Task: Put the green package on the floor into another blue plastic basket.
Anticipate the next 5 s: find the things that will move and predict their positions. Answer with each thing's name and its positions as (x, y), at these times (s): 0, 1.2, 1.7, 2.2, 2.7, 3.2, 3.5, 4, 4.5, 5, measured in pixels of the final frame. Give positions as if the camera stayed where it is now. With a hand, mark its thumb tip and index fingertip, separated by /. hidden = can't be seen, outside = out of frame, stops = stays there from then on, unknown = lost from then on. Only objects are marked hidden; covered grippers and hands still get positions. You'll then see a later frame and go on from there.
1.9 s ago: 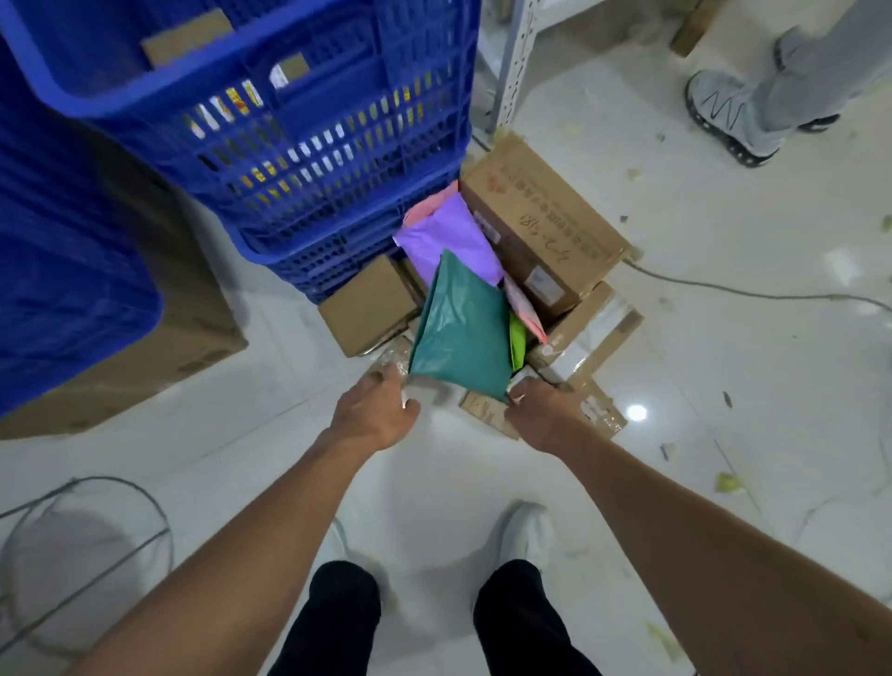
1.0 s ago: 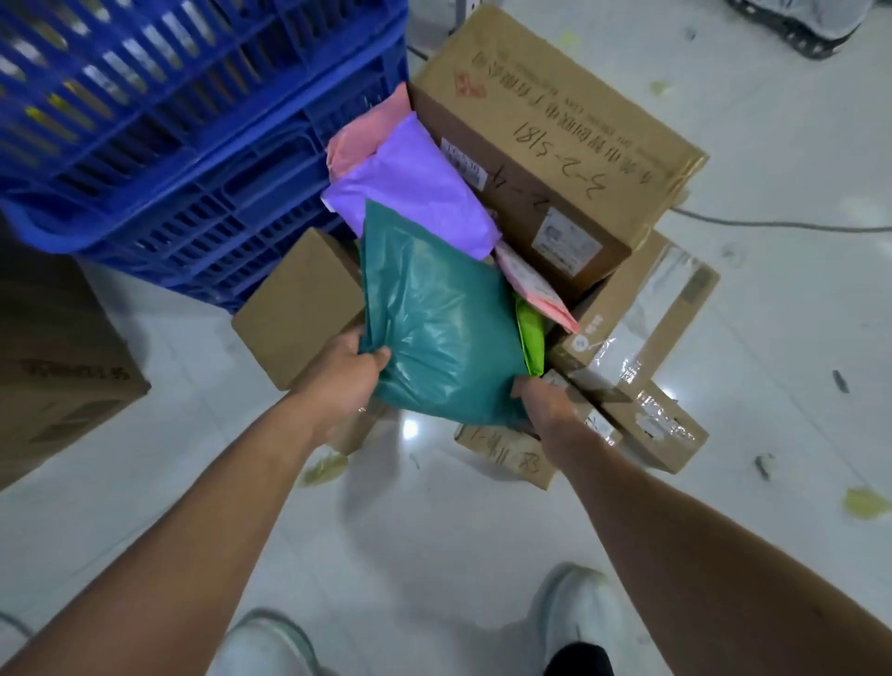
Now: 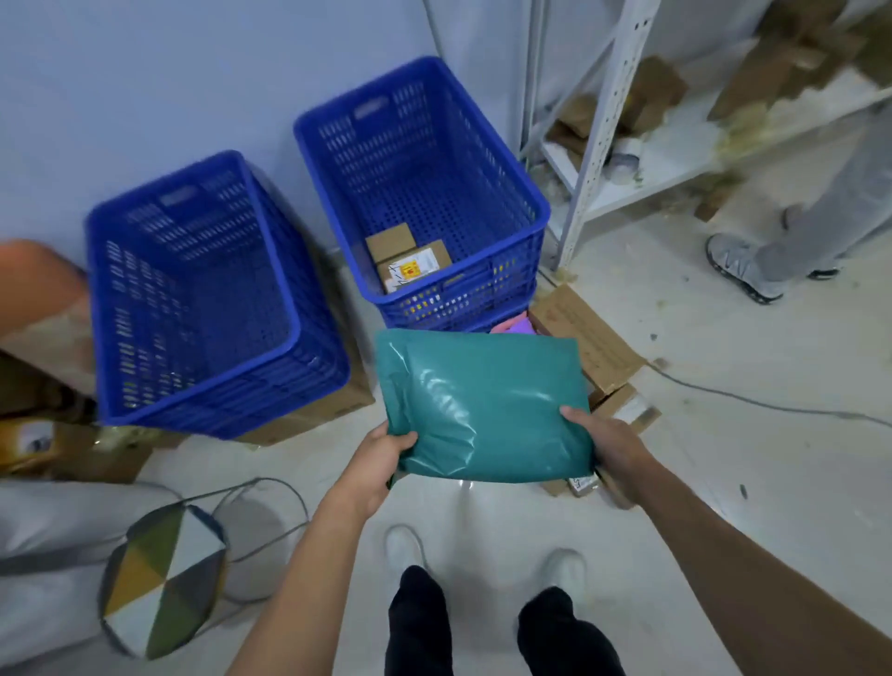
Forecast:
green plastic mailer package: (484, 406) (74, 341) (136, 280) (206, 320) (263, 370) (238, 355) stops
left hand: (415, 439)/(425, 417) outside (64, 335)/(71, 323) (172, 334)/(178, 347) (236, 386)/(238, 407) (215, 369)/(217, 376) (186, 333)/(191, 342) (161, 313)/(153, 328) (162, 341)/(147, 349) (330, 373)/(315, 386)
right hand: (555, 408)/(557, 417) (176, 306)/(175, 304) (214, 256)/(215, 256) (252, 313)/(247, 312) (298, 362)/(310, 356) (277, 353)/(287, 359) (241, 316)/(259, 321) (263, 289)/(286, 296) (310, 333)/(335, 334) (500, 430)/(524, 428)

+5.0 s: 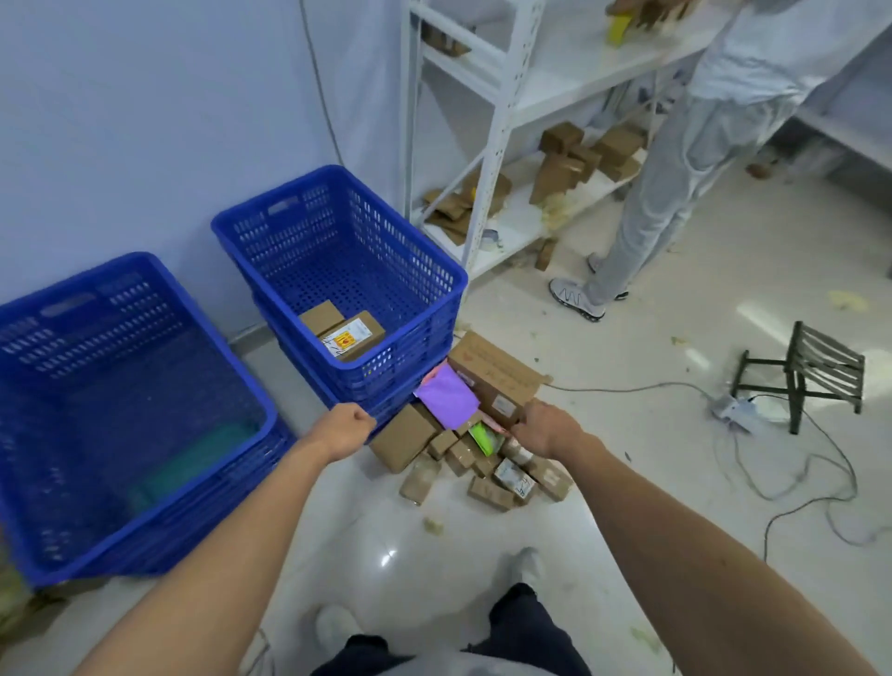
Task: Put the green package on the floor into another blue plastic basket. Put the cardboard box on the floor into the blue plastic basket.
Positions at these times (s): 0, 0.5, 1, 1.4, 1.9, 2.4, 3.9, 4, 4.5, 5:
cardboard box with orange patch and white lettering: hidden (542, 424) (542, 424) (542, 424) (533, 429) (535, 429) (498, 502) (468, 519) (320, 548) (126, 424)
left hand: (369, 423)/(365, 435) (529, 432)/(534, 441) (524, 432)/(525, 439) (524, 448)/(524, 454) (520, 452)/(523, 458) (526, 452)/(528, 452) (431, 545)/(452, 539) (393, 567)/(418, 558) (241, 630)/(265, 613) (46, 507)/(66, 504)
right hand: (517, 426)/(526, 423) (639, 438)/(639, 438) (615, 446)/(615, 444) (586, 441)/(589, 443) (543, 414)/(546, 403) (542, 407)/(548, 409) (527, 449)/(514, 445) (497, 458)/(486, 453) (360, 453)/(366, 471) (197, 361)/(207, 371)

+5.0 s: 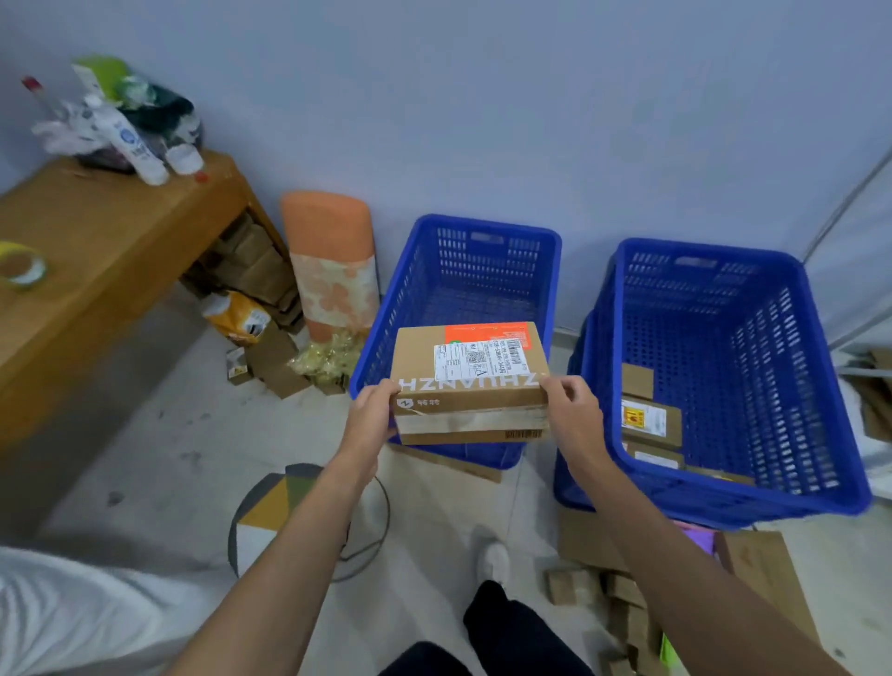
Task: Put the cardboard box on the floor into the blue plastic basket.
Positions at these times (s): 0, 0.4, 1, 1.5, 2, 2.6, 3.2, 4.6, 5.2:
cardboard box with orange patch and white lettering: (468, 379) (461, 287) (468, 274) (477, 322) (494, 321) (515, 314) (513, 308) (515, 319) (515, 319)
left hand: (396, 388)/(403, 393) (397, 299)/(402, 286) (430, 274)/(435, 271) (445, 322)/(447, 314) (476, 315)/(463, 296) (500, 316)/(496, 300) (493, 317)/(485, 310) (514, 375)/(507, 375) (671, 631)/(651, 620)
right hand: (543, 376)/(541, 386) (517, 291)/(534, 286) (499, 288)/(511, 283) (498, 335)/(509, 334) (497, 340)/(490, 351) (496, 334)/(492, 332) (487, 322)/(487, 337) (589, 417)/(604, 424) outside

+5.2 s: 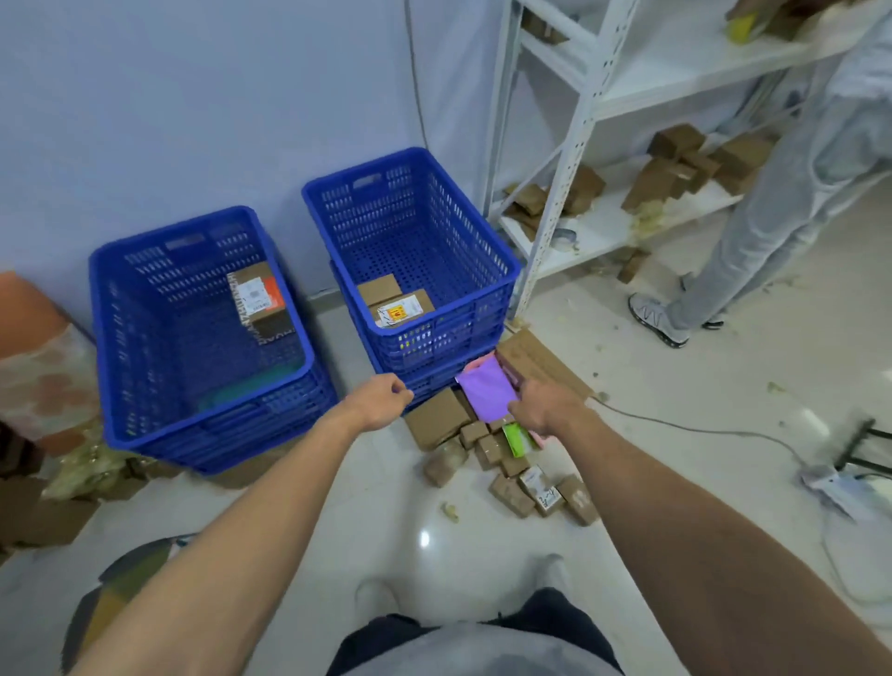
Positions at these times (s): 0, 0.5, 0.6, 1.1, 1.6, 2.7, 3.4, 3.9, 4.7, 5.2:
small cardboard box with yellow sticker and handwriting: (511, 495) (511, 495) (511, 495) (511, 495) (508, 494) (516, 488) (503, 372) (479, 295) (464, 219) (439, 247)
left hand: (410, 389)/(406, 396) (538, 469)/(528, 470) (535, 477)/(526, 479) (483, 491)/(481, 494) (465, 505)/(466, 510) (465, 486)/(461, 491) (412, 386)/(412, 393) (386, 321)/(386, 328) (386, 275)/(387, 279) (389, 275)/(391, 280)
right hand: (516, 400)/(524, 398) (621, 464)/(625, 464) (615, 473)/(617, 470) (559, 508)/(557, 507) (514, 496)/(519, 487) (508, 491)/(527, 474) (488, 387)/(530, 365) (469, 304)/(503, 285) (458, 232)/(483, 207) (445, 264)/(450, 235)

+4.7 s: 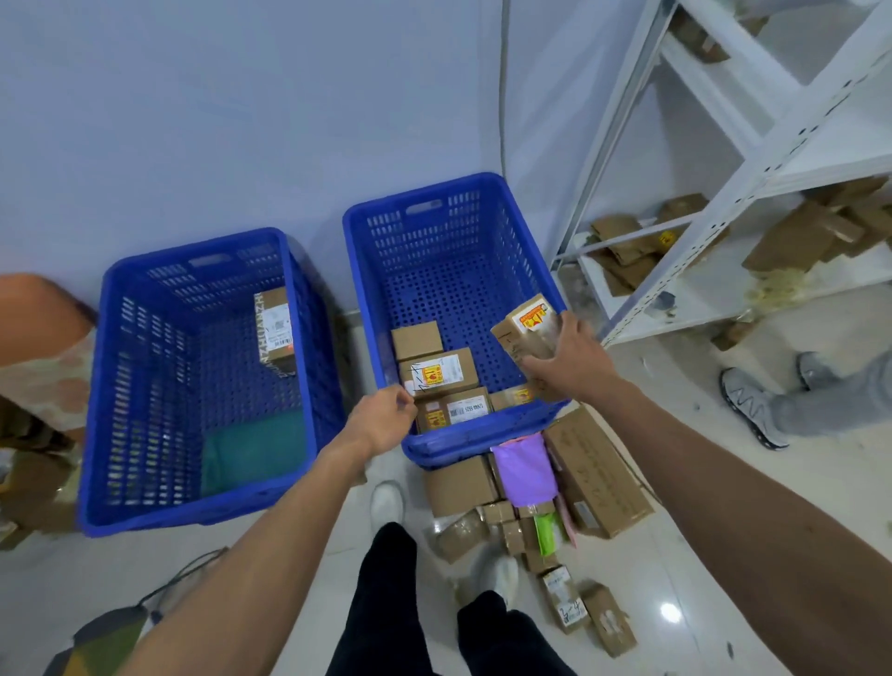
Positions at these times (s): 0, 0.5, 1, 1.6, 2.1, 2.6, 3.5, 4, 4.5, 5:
small cardboard box with yellow sticker and handwriting: (531, 336) (494, 325) (503, 362) (506, 368) stops
left hand: (411, 404)/(412, 403) (424, 362)/(427, 364) (426, 362)/(419, 372) (428, 366)/(419, 371) (425, 369)/(412, 372) (442, 418)/(436, 406) (400, 630)/(392, 602) (407, 610)/(399, 595) (407, 562)/(404, 549) (404, 560)/(398, 547)
right hand: (519, 358)/(561, 317) (498, 352)/(511, 311) (504, 371)/(498, 345) (504, 387)/(503, 367) (502, 384)/(511, 364) (532, 465)/(536, 430) (527, 651)/(538, 631) (462, 582)/(487, 574) (448, 523)/(485, 532) (446, 535)/(480, 545)

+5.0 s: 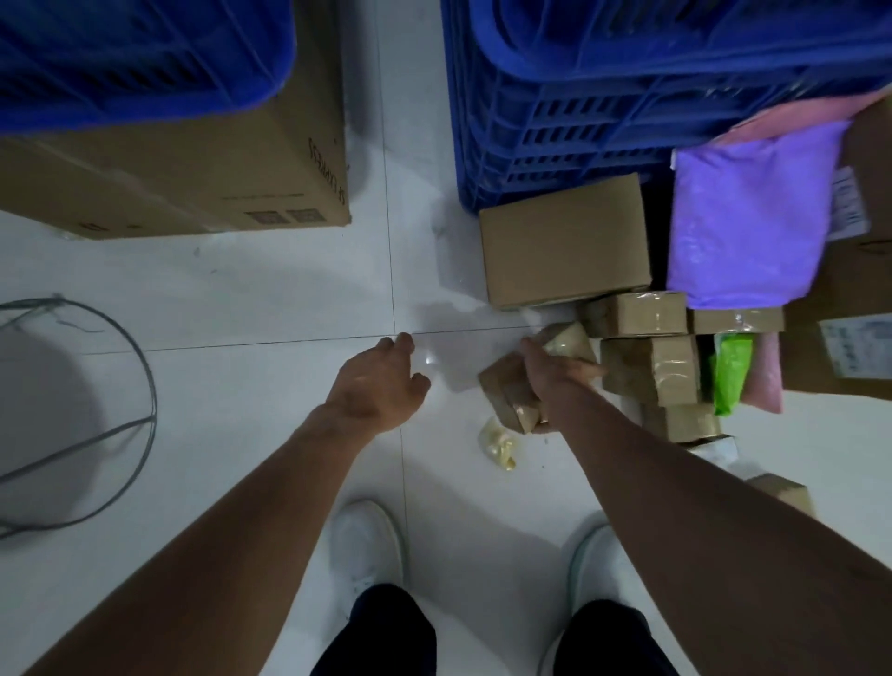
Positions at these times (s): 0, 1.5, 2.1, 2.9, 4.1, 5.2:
small cardboard box with clear tape: (537, 376) hidden hidden hidden outside outside

